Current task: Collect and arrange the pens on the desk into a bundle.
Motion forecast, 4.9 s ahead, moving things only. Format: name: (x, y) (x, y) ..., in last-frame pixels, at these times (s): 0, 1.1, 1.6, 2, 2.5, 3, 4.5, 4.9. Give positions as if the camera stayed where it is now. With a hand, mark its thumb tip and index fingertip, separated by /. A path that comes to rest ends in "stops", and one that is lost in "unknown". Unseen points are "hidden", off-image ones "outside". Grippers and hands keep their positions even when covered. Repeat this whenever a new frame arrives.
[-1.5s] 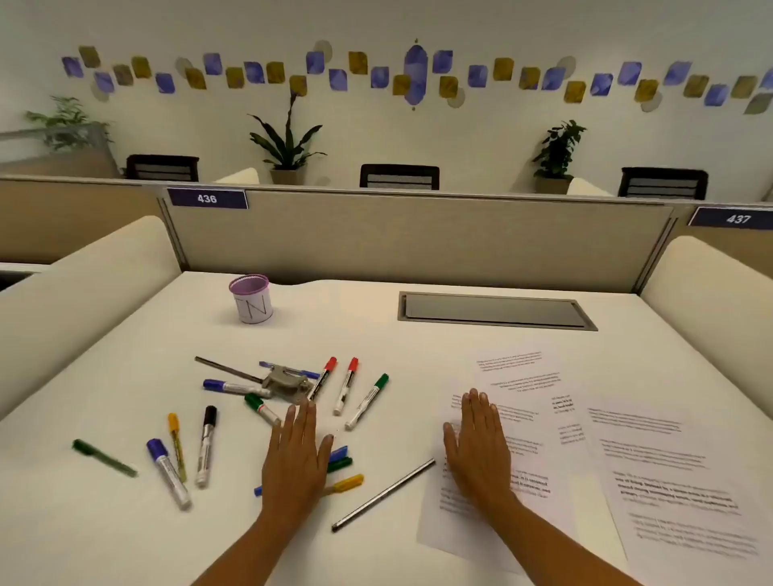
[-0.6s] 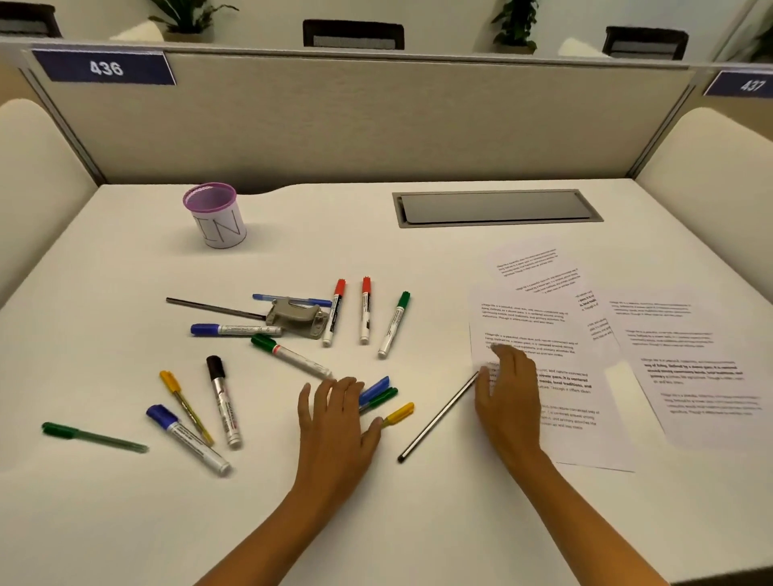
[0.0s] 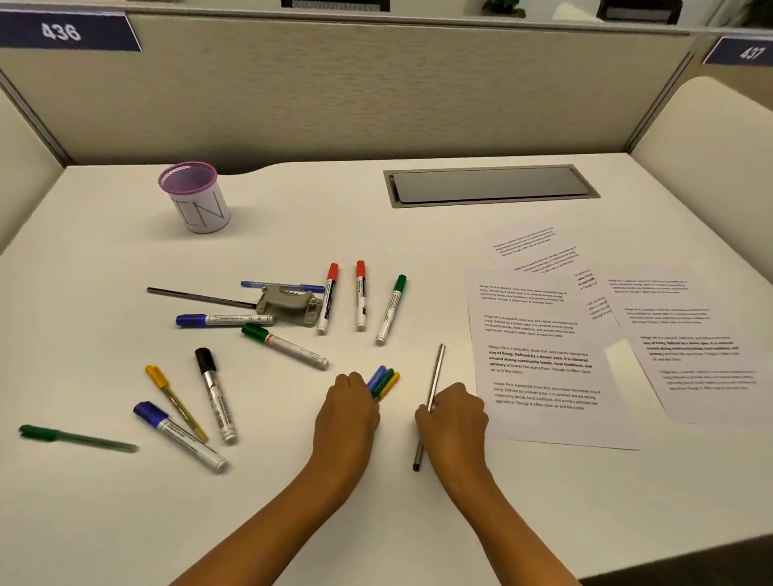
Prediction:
bunch of pens and markers: (377, 387) (359, 298) (348, 319) (352, 295) (370, 277) (389, 275) (344, 261) (343, 245)
left hand: (371, 395)/(362, 385) (333, 341)/(351, 345) (280, 324)/(242, 334) (272, 340)/(244, 344) (299, 289)/(285, 288) (368, 274)/(336, 278) (358, 252)/(383, 266) (405, 284)/(372, 251)
right hand: (429, 403)/(438, 408) (382, 326)/(378, 332) (374, 347)/(377, 336) (374, 317)/(390, 312) (384, 301)/(412, 299) (398, 304)/(418, 312) (352, 290)/(373, 282) (373, 308)/(382, 292)

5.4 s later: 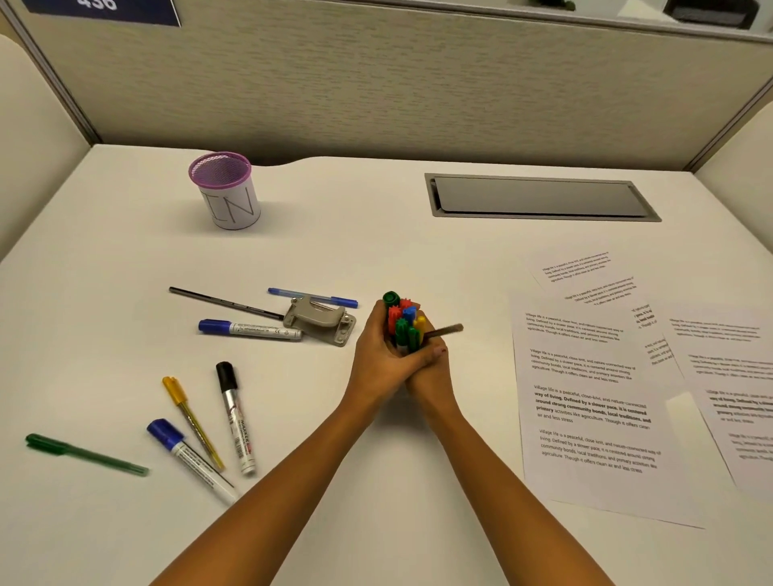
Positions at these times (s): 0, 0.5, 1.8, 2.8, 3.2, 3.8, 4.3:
bunch of pens and markers: (406, 326) (411, 335) (235, 390) (265, 391) (284, 392) (261, 393) (242, 366)
left hand: (443, 348)/(410, 303) (459, 347)/(420, 315) (81, 441)/(73, 471) (208, 417)/(178, 424) (205, 408)/(211, 418) (245, 380)/(271, 370) (286, 374)/(232, 332)

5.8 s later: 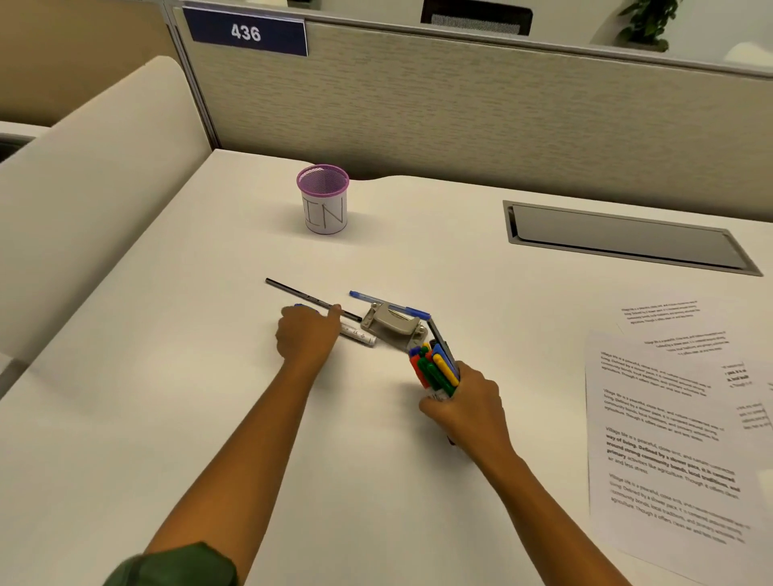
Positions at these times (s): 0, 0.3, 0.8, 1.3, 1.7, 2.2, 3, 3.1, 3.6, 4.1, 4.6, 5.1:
bunch of pens and markers: (437, 375) (444, 390) (442, 392) (441, 393) (442, 392) (470, 376) (450, 359) (454, 358) (429, 345) (428, 363) (418, 374) (407, 370)
left hand: (335, 303)/(304, 320) (333, 294)/(298, 299) (312, 302)/(295, 292) (369, 287)/(366, 276) (361, 294)/(355, 283) (361, 307)/(364, 315) (419, 390)/(427, 404) (414, 382)/(426, 397) (408, 321)/(424, 315) (416, 355)/(417, 325) (460, 410)/(419, 334) (458, 397)/(412, 333)
right hand: (421, 401)/(440, 374) (435, 418)/(455, 404) (432, 415)/(453, 402) (430, 414)/(451, 400) (431, 417)/(451, 403) (436, 379)/(442, 370) (415, 350)/(421, 340) (424, 348)/(431, 339) (399, 356)/(428, 320) (393, 365)/(428, 333) (389, 389)/(405, 360) (383, 391)/(396, 364)

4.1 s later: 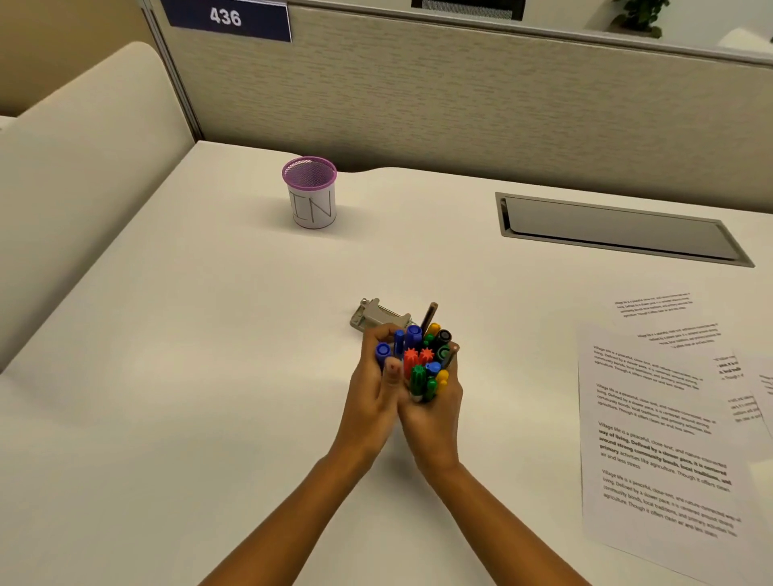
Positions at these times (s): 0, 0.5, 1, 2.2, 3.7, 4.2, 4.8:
bunch of pens and markers: (418, 362) (409, 372) (397, 368) (328, 348) (188, 394) (191, 397) (200, 404)
left hand: (405, 355)/(407, 322) (452, 409)/(409, 332) (449, 397)/(402, 331) (362, 366)/(336, 335) (241, 384)/(158, 356) (246, 373)/(168, 349) (204, 364)/(149, 351)
right hand: (382, 364)/(418, 331) (379, 388)/(396, 358) (373, 390)/(387, 361) (362, 399)/(365, 366) (381, 384)/(375, 392) stops

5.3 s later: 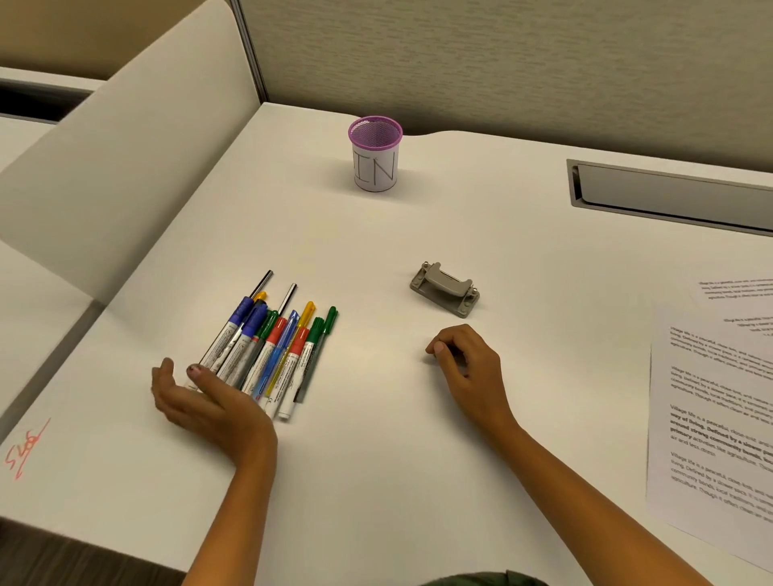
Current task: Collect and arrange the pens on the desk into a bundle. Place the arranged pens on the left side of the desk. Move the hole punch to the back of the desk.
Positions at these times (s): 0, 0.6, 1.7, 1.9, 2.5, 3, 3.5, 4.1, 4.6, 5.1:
bunch of pens and markers: (266, 350) (272, 342) (304, 328) stops
gray metal hole punch: (444, 289) (444, 289) (444, 289) (444, 289) (444, 289) (444, 289) (455, 290) (600, 230) (619, 222) (626, 220)
left hand: (189, 374)/(173, 363) (204, 363)/(194, 347) (410, 371)/(399, 332) (440, 391)/(438, 353) (580, 439)/(576, 394) (478, 305)/(440, 305) (466, 290)/(445, 280) (601, 208)/(593, 205) (631, 204)/(624, 201) (637, 201)/(627, 187)
right hand: (442, 345)/(436, 352) (442, 344)/(435, 353) (629, 400)/(615, 399) (729, 440)/(719, 436) (763, 475)/outside (759, 472)/outside (764, 474)/outside (759, 437)/(767, 407) (722, 398)/(736, 362) (722, 397)/(734, 363)

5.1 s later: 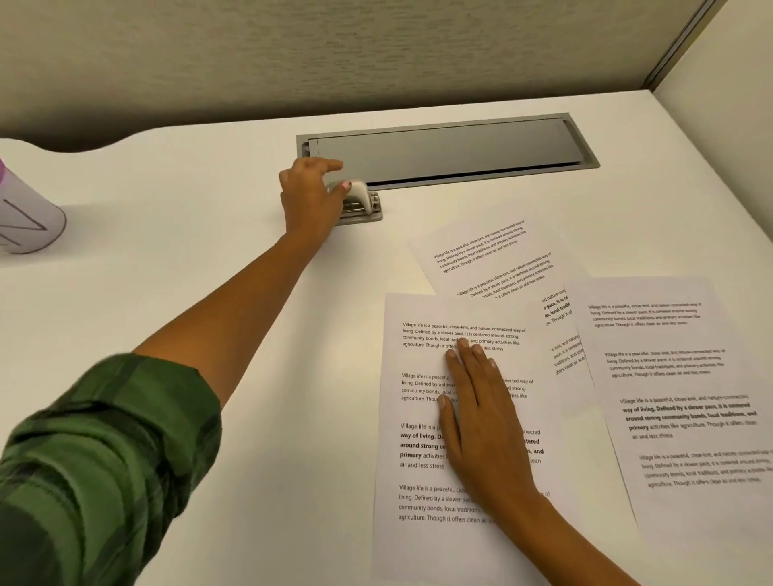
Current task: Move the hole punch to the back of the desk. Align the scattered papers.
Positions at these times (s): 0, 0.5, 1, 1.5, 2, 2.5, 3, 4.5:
printed paper sheets: (531, 393) (531, 393) (536, 396) (495, 417) (483, 406) (480, 387) (475, 380) (466, 333)
left hand: (347, 182)/(337, 165) (398, 423)/(396, 375) (403, 472)/(399, 415) (394, 483)/(390, 424) (408, 492)/(390, 426) (430, 464)/(402, 411) (433, 467)/(406, 407) (379, 348)/(372, 331)
right hand: (445, 396)/(455, 350) (491, 407)/(495, 370) (631, 443)/(657, 409) (526, 477)/(549, 432) (607, 423)/(644, 412) (549, 366)/(615, 356) (529, 380)/(562, 365) (581, 384)/(583, 375)

